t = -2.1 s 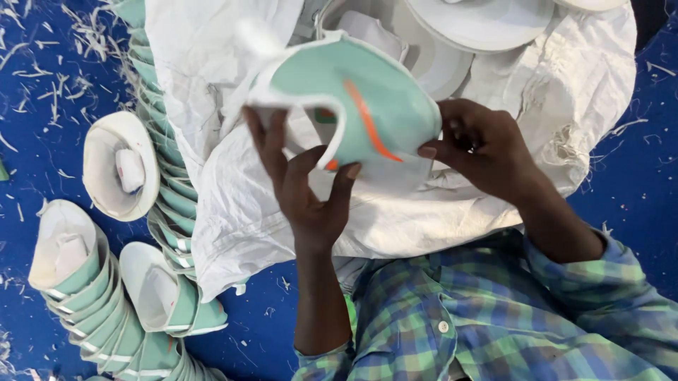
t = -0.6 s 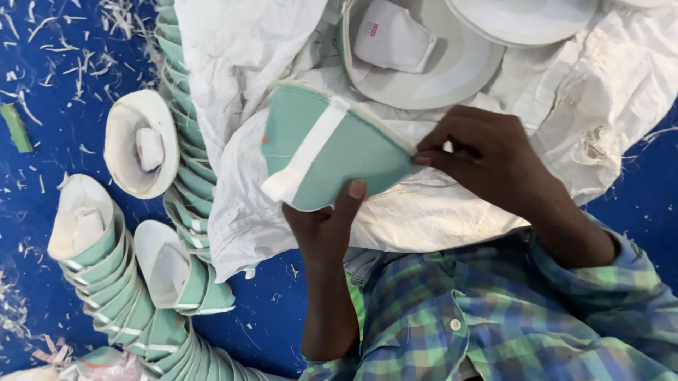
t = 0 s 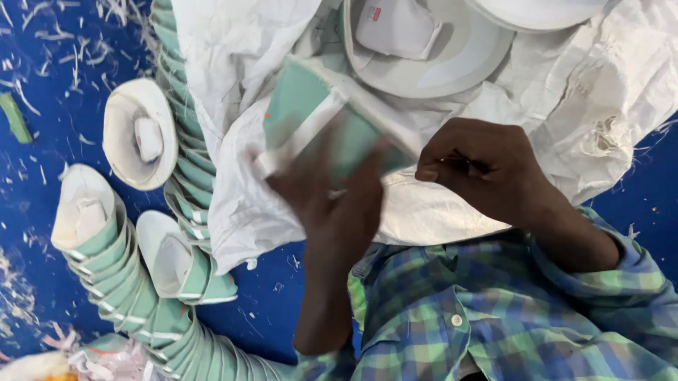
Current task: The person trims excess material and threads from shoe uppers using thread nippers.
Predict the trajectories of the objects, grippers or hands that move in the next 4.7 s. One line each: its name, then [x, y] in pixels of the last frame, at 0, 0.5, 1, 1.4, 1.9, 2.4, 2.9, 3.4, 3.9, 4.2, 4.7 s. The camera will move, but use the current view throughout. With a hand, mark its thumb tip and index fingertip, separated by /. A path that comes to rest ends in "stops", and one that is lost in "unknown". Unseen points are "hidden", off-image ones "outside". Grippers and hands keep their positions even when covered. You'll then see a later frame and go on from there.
mint and white shoe upper: [334, 122] [335, 112] [327, 110] [329, 116] [328, 121] [347, 123] [341, 121] [342, 121] [335, 112] [390, 51] [333, 100]
dark-handled thread nippers: [462, 165] [465, 161] [414, 141] [456, 127] [447, 139] [455, 137] [436, 145] [401, 151] [436, 122] [530, 77] [469, 136]
left hand: [369, 173]/[330, 166] [402, 152]/[397, 153] [394, 145]/[387, 149] [364, 140]/[355, 147] [358, 141]/[350, 147] [390, 156]/[384, 153] [382, 138]/[375, 148] [383, 141]/[373, 149] [326, 160]/[332, 139] [326, 153]/[318, 149] [322, 184]/[317, 148]
right hand: [422, 173]/[429, 166] [417, 164]/[426, 154] [404, 152]/[404, 123] [426, 141]/[432, 103] [415, 154]/[419, 142] [419, 149]/[427, 138] [416, 158]/[414, 111] [391, 159]/[396, 143] [402, 142]/[397, 119] [478, 91]/[482, 62] [429, 145]/[424, 132]

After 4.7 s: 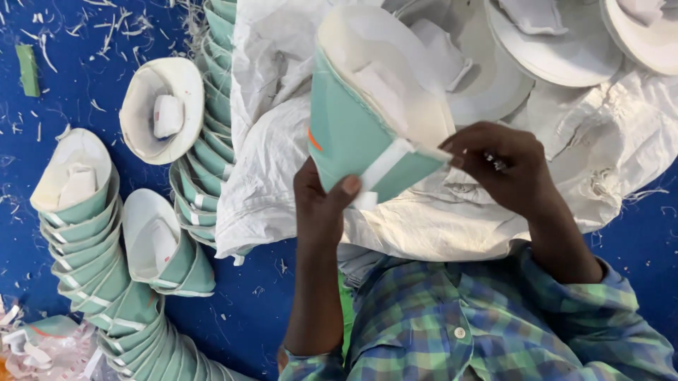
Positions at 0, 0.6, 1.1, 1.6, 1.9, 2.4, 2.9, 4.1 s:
mint and white shoe upper: [376, 106] [383, 107] [390, 111] [386, 107] [398, 109] [395, 111] [424, 108] [427, 101]
dark-handled thread nippers: [493, 161] [498, 148] [517, 141] [474, 149] [479, 152] [523, 148] [478, 145] [449, 160]
left hand: [351, 180]/[348, 148] [413, 194]/[393, 150] [411, 192]/[394, 153] [403, 186]/[384, 144] [408, 192]/[395, 154] [407, 193]/[393, 156] [406, 200]/[405, 164] [395, 163]/[391, 160]
right hand: [453, 163]/[452, 150] [449, 154]/[465, 124] [487, 126]/[491, 121] [452, 158]/[451, 134] [450, 160]/[457, 137] [479, 141]/[481, 136] [445, 152]/[467, 91] [444, 167]/[445, 122]

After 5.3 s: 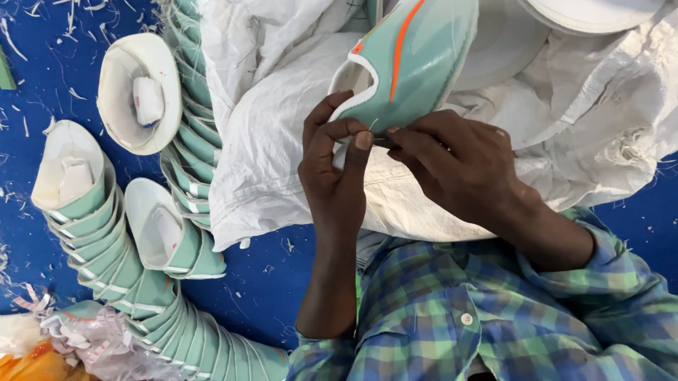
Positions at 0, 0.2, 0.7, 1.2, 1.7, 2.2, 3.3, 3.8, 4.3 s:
mint and white shoe upper: [408, 64] [409, 65] [403, 65] [417, 85] [403, 109] [406, 108] [409, 107] [428, 114] [431, 107]
dark-handled thread nippers: [390, 142] [387, 141] [407, 144] [490, 104] [461, 138] [446, 139] [433, 139] [494, 113] [494, 126]
left hand: [367, 135]/[365, 130] [367, 134]/[364, 130] [362, 134]/[359, 132] [304, 154]/[293, 141] [413, 142]/[411, 117] [409, 137]/[406, 125] [420, 140]/[415, 133] [424, 156]/[423, 153] [438, 170]/[417, 121]
right hand: [391, 155]/[394, 135] [388, 154]/[391, 135] [401, 152]/[411, 125] [446, 122]/[455, 102] [422, 156]/[421, 114] [442, 156]/[437, 113] [441, 149]/[438, 132] [457, 129]/[458, 89] [445, 143]/[458, 110]

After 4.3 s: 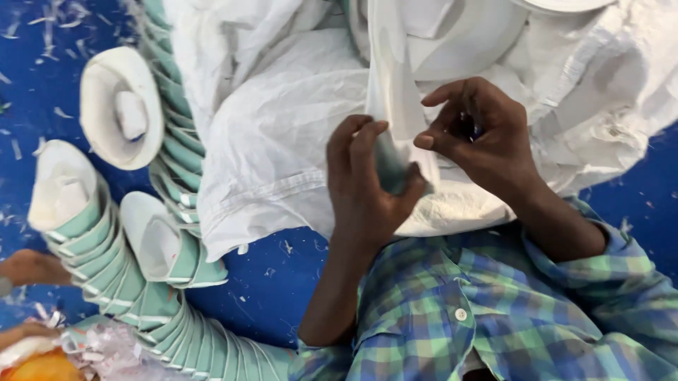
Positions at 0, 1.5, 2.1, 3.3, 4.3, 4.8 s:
mint and white shoe upper: [400, 106] [406, 106] [405, 104] [406, 115] [408, 98] [383, 110]
dark-handled thread nippers: [468, 119] [450, 138] [417, 147] [460, 139] [512, 97] [504, 152]
left hand: [416, 169]/[386, 123] [404, 157]/[400, 148] [399, 156]/[396, 152] [408, 160]/[406, 157] [363, 148]/[329, 115] [332, 170]/[289, 147]
right hand: [420, 140]/[430, 105] [417, 164]/[422, 124] [413, 162]/[416, 132] [427, 149]/[433, 121] [485, 92]/[473, 72] [477, 139]/[464, 148]

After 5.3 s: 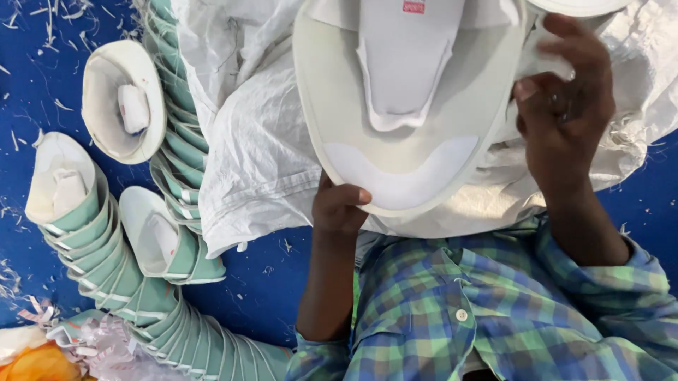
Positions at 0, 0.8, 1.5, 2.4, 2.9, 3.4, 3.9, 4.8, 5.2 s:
mint and white shoe upper: [405, 95] [380, 112] [437, 93] [422, 91] [386, 107] [490, 88] [496, 73] [415, 77] [460, 83]
dark-handled thread nippers: [558, 104] [488, 131] [519, 97] [546, 103] [587, 85] [636, 64] [628, 73] [533, 96] [581, 110]
left hand: [356, 199]/[362, 140] [338, 171]/[355, 120] [364, 167]/[359, 94] [401, 143]/[368, 99] [389, 124]/[380, 124] [339, 135]/[322, 95] [419, 160]/[351, 95] [396, 179]/[386, 148] [349, 129]/[344, 91]
right hand: [512, 93]/[520, 65] [452, 134]/[454, 100] [486, 97]/[474, 84] [493, 109]/[492, 87] [450, 157]/[448, 131] [605, 68]/[563, 47] [583, 66]/[569, 28] [488, 107]/[496, 62] [538, 116]/[535, 91]

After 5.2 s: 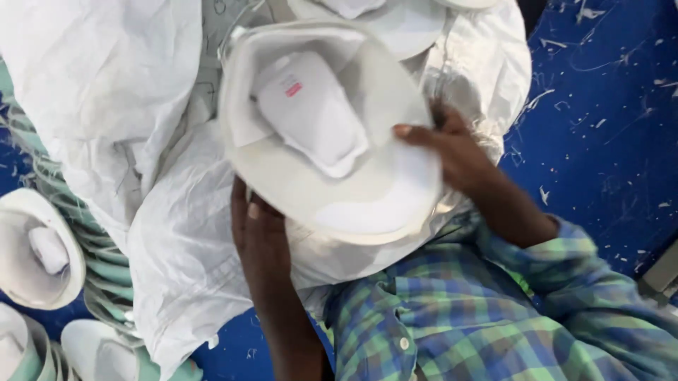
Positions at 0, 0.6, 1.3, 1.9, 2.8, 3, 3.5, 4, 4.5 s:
mint and white shoe upper: [334, 129] [392, 150] hidden hidden hidden hidden hidden hidden hidden
dark-handled thread nippers: [438, 114] hidden hidden outside [294, 161] [301, 163] [310, 179] [297, 200] [348, 91]
mint and white shoe upper: [268, 92] [268, 92] [268, 92] [263, 87] [181, 265] [175, 270] [209, 271] [289, 301] [214, 184]
left hand: [256, 203]/[243, 170] [244, 194]/[233, 164] [249, 181]/[239, 152] [290, 111]/[289, 68] [238, 255]/[228, 254] [226, 267]/[216, 265] [180, 304]/[165, 278] [232, 293]/[220, 268] [222, 238]/[201, 221]
right hand: [406, 132]/[399, 111] [446, 139]/[458, 119] [616, 21]/[614, 14] outside [259, 130]/[241, 138] [257, 129]/[249, 138] [269, 165]/[278, 179] [254, 189]/[256, 207] [338, 23]/[338, 52]

